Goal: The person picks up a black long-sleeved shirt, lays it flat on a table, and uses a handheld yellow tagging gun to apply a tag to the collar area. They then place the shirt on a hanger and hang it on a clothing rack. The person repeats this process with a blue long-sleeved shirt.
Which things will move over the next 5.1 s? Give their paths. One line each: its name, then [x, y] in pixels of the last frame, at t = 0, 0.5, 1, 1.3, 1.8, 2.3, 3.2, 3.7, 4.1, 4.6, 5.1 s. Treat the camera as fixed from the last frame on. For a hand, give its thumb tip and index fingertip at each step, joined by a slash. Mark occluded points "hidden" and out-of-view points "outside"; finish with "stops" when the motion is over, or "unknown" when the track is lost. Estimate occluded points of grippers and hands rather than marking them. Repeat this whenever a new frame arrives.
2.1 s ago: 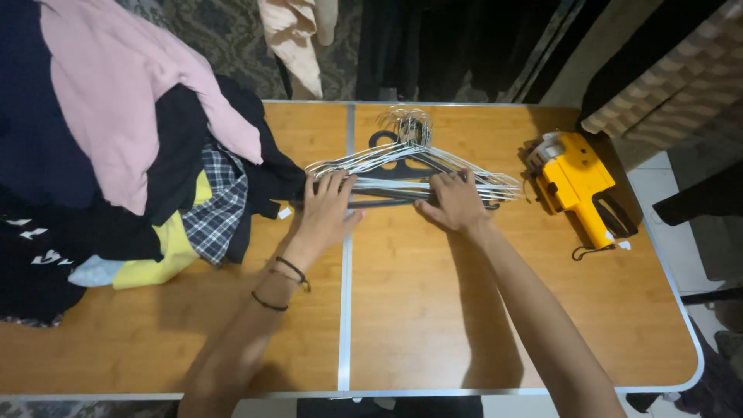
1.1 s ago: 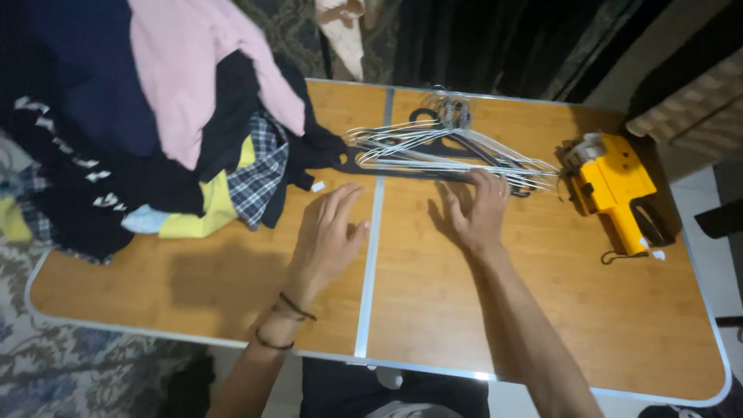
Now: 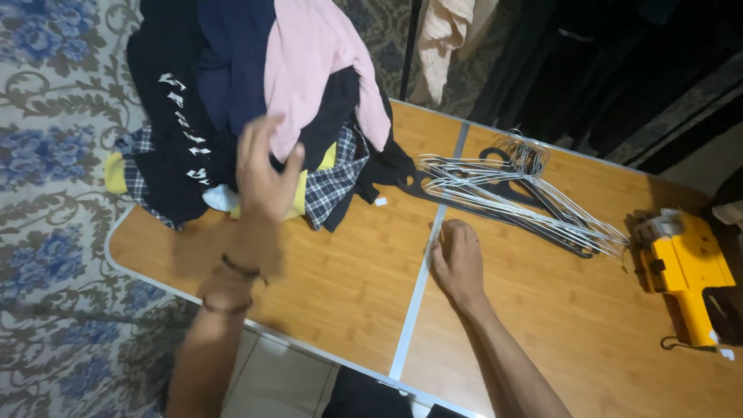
navy long-sleeved shirt: [234, 64] [249, 17] [205, 25] [204, 13] hidden hidden [329, 142] [338, 193] [456, 286] [514, 330] [494, 318]
left hand: [297, 147]/[282, 114] outside outside outside unknown
right hand: [436, 242]/[446, 226] [436, 242]/[444, 228] [434, 242]/[444, 229] [435, 241]/[444, 228] [434, 243]/[443, 229] [434, 240]/[442, 227] [374, 180]/[360, 177] [404, 243]/[383, 229] [529, 285]/[485, 269] [574, 336]/[546, 314] [544, 366]/[524, 333]

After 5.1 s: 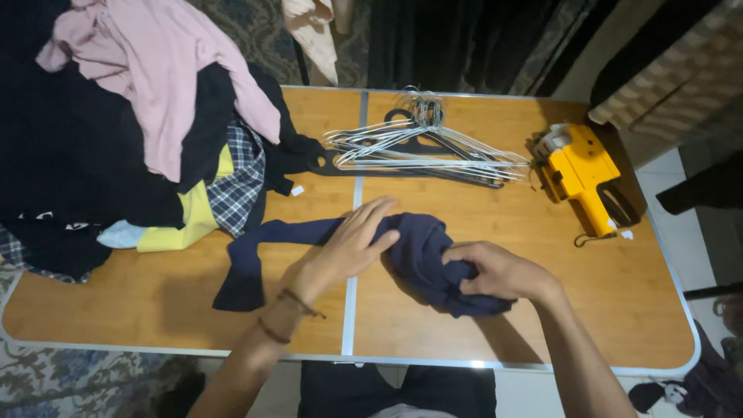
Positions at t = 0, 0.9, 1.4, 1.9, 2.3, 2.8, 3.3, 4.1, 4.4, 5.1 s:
navy long-sleeved shirt: [424, 261] [439, 259] [444, 272] [431, 267] [426, 255] [405, 239] [364, 209] [342, 205] [391, 205] [410, 299]
left hand: [393, 234]/[391, 203] [400, 238]/[424, 210] [397, 240]/[403, 228] [394, 250]/[394, 234] [378, 209]/[374, 196] [351, 191]/[356, 190] [297, 167]/[305, 152] [274, 171]/[286, 154] [240, 142]/[244, 129] [227, 229]/[231, 230]
right hand: [465, 288]/[443, 265] [470, 307]/[453, 280] [475, 290]/[471, 261] [437, 286]/[464, 245] [435, 270]/[439, 241] [439, 248]/[466, 215] [445, 239]/[448, 227] [467, 216]/[460, 217] [575, 174]/[555, 179] [619, 250]/[616, 269]

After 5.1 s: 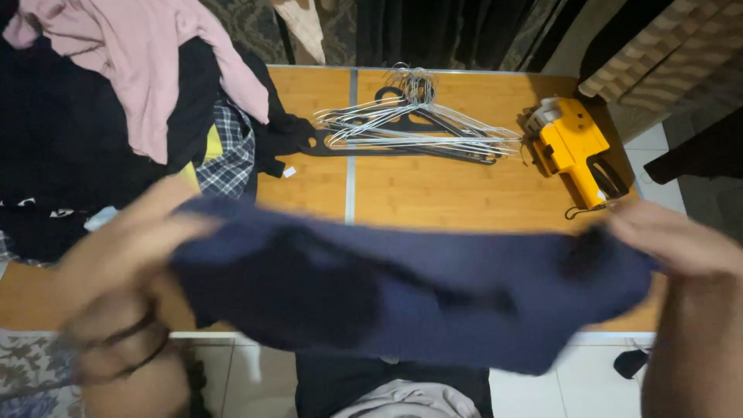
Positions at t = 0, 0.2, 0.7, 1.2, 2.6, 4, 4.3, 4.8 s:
navy long-sleeved shirt: [401, 290] [397, 291] [398, 274] stops
yellow tagging gun: [574, 144] [574, 144] [574, 144] [574, 144] [571, 146] [582, 149] [485, 179] [444, 187]
left hand: [208, 225]/[213, 226] [325, 196]/[324, 194] [350, 203]/[345, 186] [370, 209]/[366, 204] [385, 209]/[389, 207] [387, 203]/[381, 192] [389, 199]/[384, 193] [385, 201]/[389, 193]
right hand: [607, 234]/[603, 253] [499, 217]/[499, 233] [465, 218]/[479, 205] [418, 205]/[420, 198] [552, 184]/[581, 158] [574, 207]/[585, 191] [507, 234]/[501, 215] [475, 232]/[466, 213]

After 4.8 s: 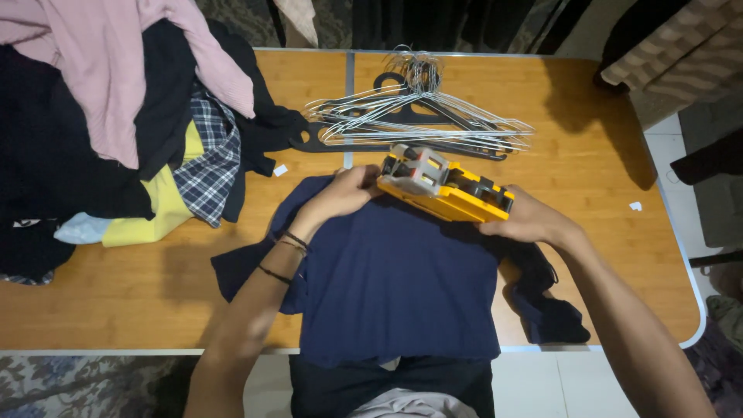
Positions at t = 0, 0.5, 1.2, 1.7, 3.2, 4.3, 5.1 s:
yellow tagging gun: [447, 189] [429, 198] [426, 208] stops
left hand: [383, 191]/[389, 181] [339, 166]/[355, 153] [375, 210]/[369, 202] [372, 205]/[368, 203] [371, 209]/[368, 203] stops
right hand: [481, 229]/[472, 206] [471, 232]/[466, 212] stops

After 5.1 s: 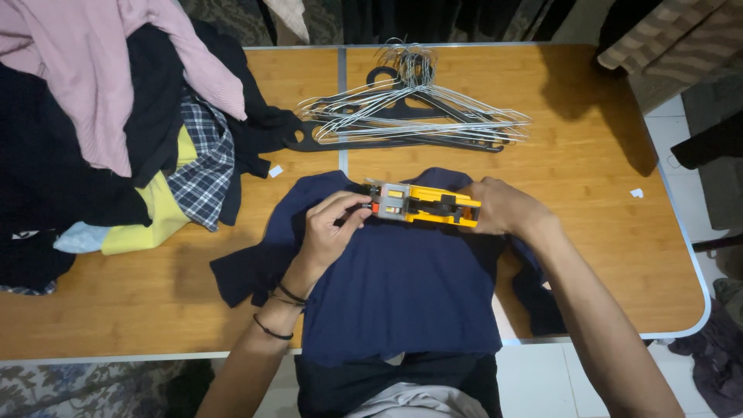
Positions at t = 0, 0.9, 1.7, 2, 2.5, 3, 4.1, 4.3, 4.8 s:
yellow tagging gun: [425, 204] [426, 205] [461, 176] [451, 182] [438, 193] [440, 191] [516, 196] [522, 197] [544, 202]
left hand: [368, 210]/[369, 197] [375, 212]/[371, 195] [371, 178]/[369, 165] [376, 197]/[367, 176] [371, 185]/[385, 177] [375, 173]/[383, 173] [388, 190]/[384, 172] stops
right hand: [466, 224]/[466, 203] [463, 226]/[465, 199] [494, 214]/[496, 186] [489, 217]/[491, 191] [477, 227]/[477, 205] [477, 225]/[479, 206] [553, 218]/[556, 191] [554, 220]/[561, 194] [566, 229]/[579, 203]

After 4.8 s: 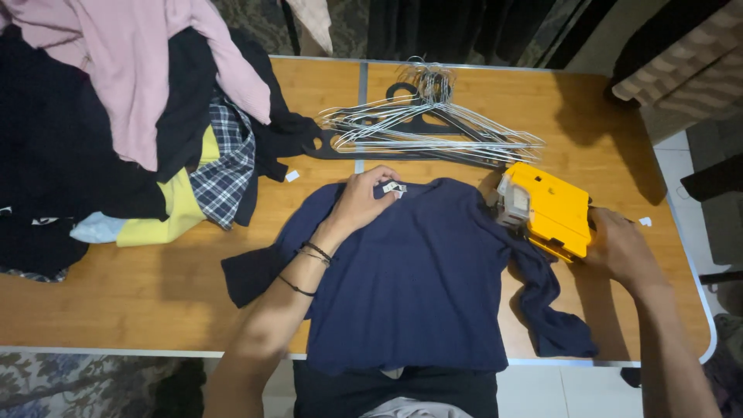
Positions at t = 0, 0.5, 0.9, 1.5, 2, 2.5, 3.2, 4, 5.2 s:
yellow tagging gun: [550, 212] [571, 213] [581, 215] [592, 215] stops
single wire hanger: hidden hidden hidden hidden hidden hidden hidden [415, 130] [437, 122]
left hand: [397, 193]/[396, 179] [398, 193]/[396, 178] [397, 192]/[395, 177] [396, 191]/[395, 177] [395, 190]/[394, 176] [394, 189]/[392, 177] [379, 165]/[375, 156] [338, 143]/[332, 132] [361, 180]/[380, 166]
right hand: [572, 241]/[585, 216] [593, 248]/[608, 218] [596, 254]/[616, 216] [607, 246]/[623, 222] [622, 252]/[637, 218] [475, 181]/[485, 161] [451, 150]/[455, 146] [445, 152]/[449, 149] [465, 89]/[463, 78]

